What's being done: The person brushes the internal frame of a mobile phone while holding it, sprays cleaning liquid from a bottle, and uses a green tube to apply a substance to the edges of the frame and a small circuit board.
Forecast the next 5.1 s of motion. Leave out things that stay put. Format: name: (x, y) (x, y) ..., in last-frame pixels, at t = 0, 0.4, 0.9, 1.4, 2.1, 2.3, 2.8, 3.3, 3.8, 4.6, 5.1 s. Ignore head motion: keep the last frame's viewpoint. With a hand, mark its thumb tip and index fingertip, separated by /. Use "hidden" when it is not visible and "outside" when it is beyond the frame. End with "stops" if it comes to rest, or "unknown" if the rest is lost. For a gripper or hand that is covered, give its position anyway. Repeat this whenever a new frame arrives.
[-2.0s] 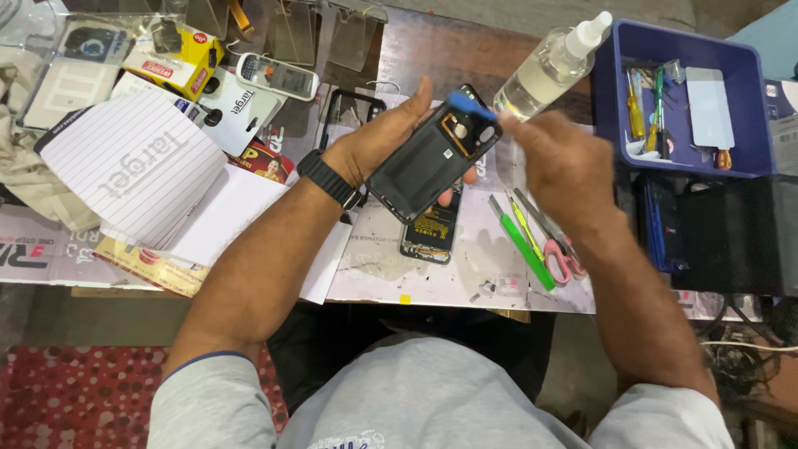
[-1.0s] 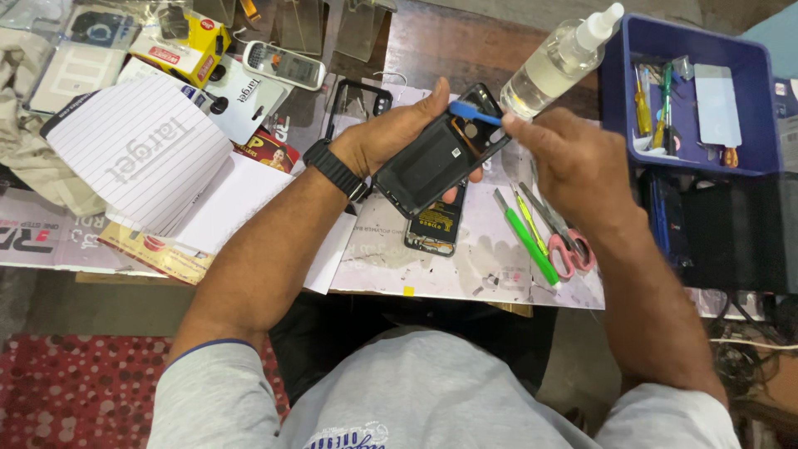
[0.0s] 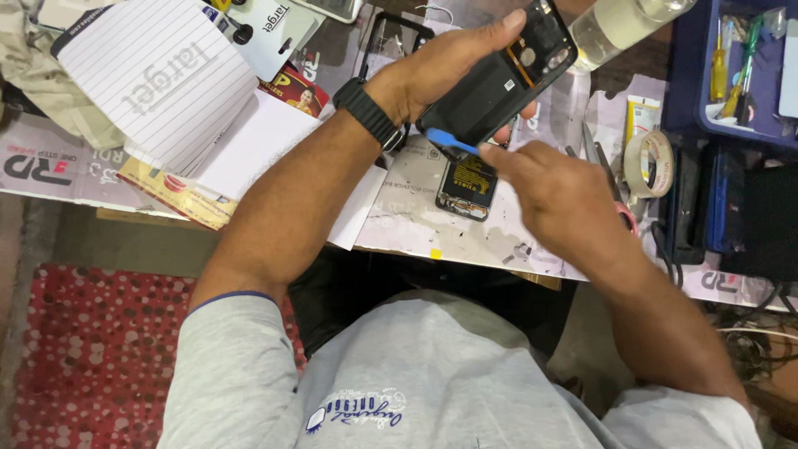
blue toothbrush: (475, 151) (474, 143) (468, 149) (494, 157) (489, 153) (505, 159) (510, 148) (529, 133) (534, 140) (516, 152) (502, 137)
left hand: (518, 11)/(538, 78) (518, 3)/(542, 70) outside/(553, 35) outside/(558, 41) (505, 8)/(543, 49) (503, 10)/(544, 46) (503, 7)/(546, 35) (504, 5)/(546, 41) (516, 11)/(555, 52) (514, 10)/(557, 51) (509, 10)/(543, 64)
right hand: (506, 169)/(483, 148) (510, 155)/(492, 134) (499, 176)/(479, 149) (542, 177)/(511, 156) (527, 174)/(499, 154) (557, 180)/(520, 158) (563, 169)/(525, 153) (577, 158)/(544, 138) (582, 149)/(545, 139) (563, 160)/(531, 150) (555, 139)/(528, 132)

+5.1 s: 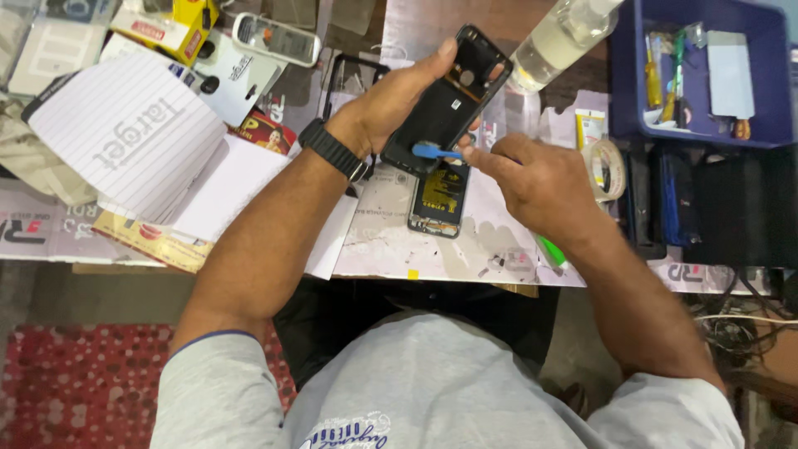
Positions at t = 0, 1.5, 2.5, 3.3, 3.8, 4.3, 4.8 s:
black phone back cover: (446, 102) (447, 132) (434, 133) (436, 131) (428, 133) (436, 134) (442, 114)
blue toothbrush: (458, 155) (527, 120) (539, 105) (525, 122) (511, 127) (521, 76) (546, 86)
left hand: (447, 43)/(487, 86) (464, 114)/(476, 101) (468, 122)/(468, 69) (467, 127)/(470, 62) (463, 123)/(466, 73) (469, 128)/(474, 73) (449, 54)/(501, 52)
right hand: (506, 152)/(481, 147) (541, 148)/(537, 120) (543, 124)/(545, 97) (545, 150)/(531, 127) (542, 141)/(528, 127) (502, 100)/(512, 77) (543, 105)/(552, 75)

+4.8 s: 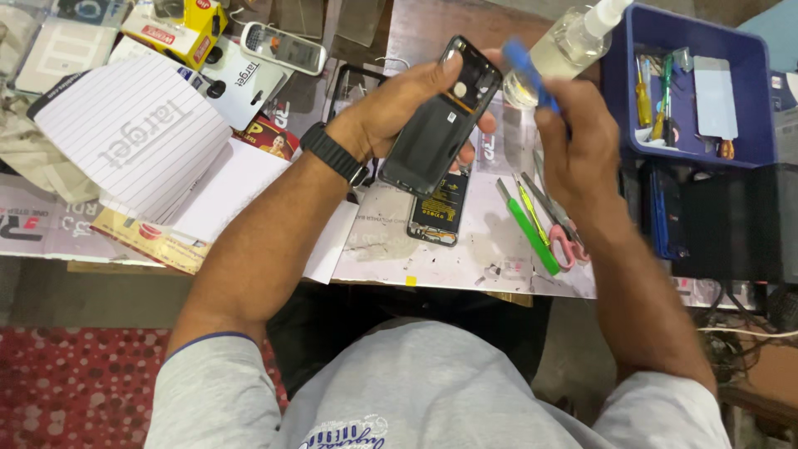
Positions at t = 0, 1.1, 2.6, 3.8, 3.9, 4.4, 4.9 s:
black phone back cover: (440, 117) (439, 133) (404, 92) (421, 93) (420, 97) (429, 110) (458, 115)
blue toothbrush: (541, 91) (502, 93) (412, 166) (521, 144) (522, 141) (493, 133) (532, 133)
left hand: (448, 59)/(497, 58) (445, 48)/(502, 104) (390, 6)/(438, 43) (387, 11)/(463, 47) (381, 11)/(461, 52) (333, 37)/(421, 29) unknown
right hand: (538, 109)/(547, 80) (525, 117)/(509, 91) (403, 168)/(424, 116) (506, 166)/(511, 144) (486, 150)/(494, 130) (461, 162)/(460, 153) (493, 153)/(498, 149)

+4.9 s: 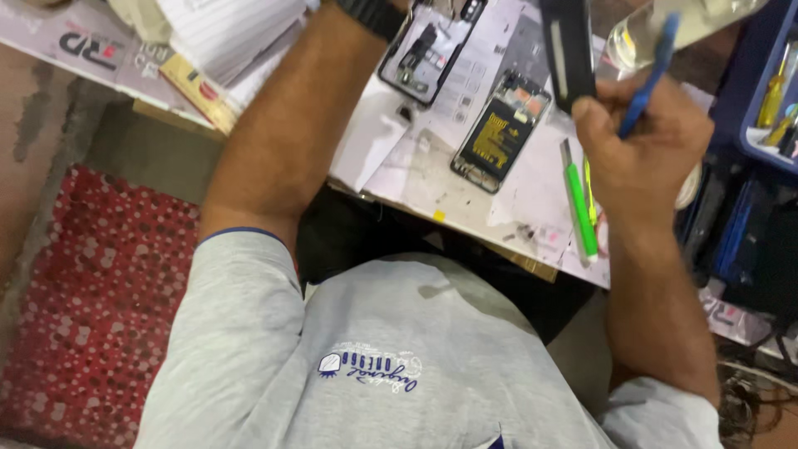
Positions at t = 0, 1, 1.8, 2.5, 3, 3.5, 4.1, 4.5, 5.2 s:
black phone back cover: (567, 37) (324, 73) (331, 91) stops
blue toothbrush: (645, 90) (572, 129) (568, 133) (551, 117) (553, 92) (591, 95) (633, 118) (646, 112) (622, 107)
small circuit board: (434, 57) (434, 57) (443, 73) (452, 86) (497, 118) (527, 116) (551, 101) (567, 86) (550, 83)
right hand: (586, 104)/(594, 100) (558, 151)/(566, 137) (547, 149)/(555, 125) (522, 141)/(533, 111) (508, 106)/(526, 75) (548, 101)/(558, 81) (559, 104)/(575, 90) (571, 90)/(590, 77) (556, 106)/(567, 95)

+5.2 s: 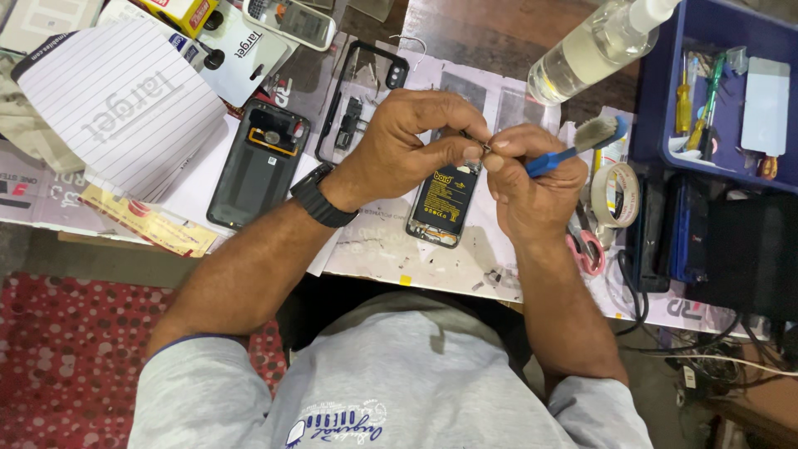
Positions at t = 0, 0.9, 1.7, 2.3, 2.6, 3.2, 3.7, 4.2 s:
blue toothbrush: (555, 157) (536, 198) (505, 239) stops
green utility knife: hidden (528, 212) (555, 255) (625, 199) (585, 186) (589, 185) (585, 195) (583, 196)
small circuit board: (480, 145) (467, 122) (476, 142) (464, 128) (462, 131) (465, 140) stops
left hand: (480, 155)/(484, 139) (467, 133)/(472, 125) (474, 147)/(484, 142) (468, 139)/(475, 131) (468, 138)/(473, 133) (470, 148)/(475, 142) stops
right hand: (493, 160)/(502, 147) (526, 223)/(541, 198) (562, 220)/(552, 196) (559, 175)/(578, 158) (537, 168)/(543, 147) (524, 167)/(532, 150) (517, 172)/(529, 160) (517, 173)/(528, 159)

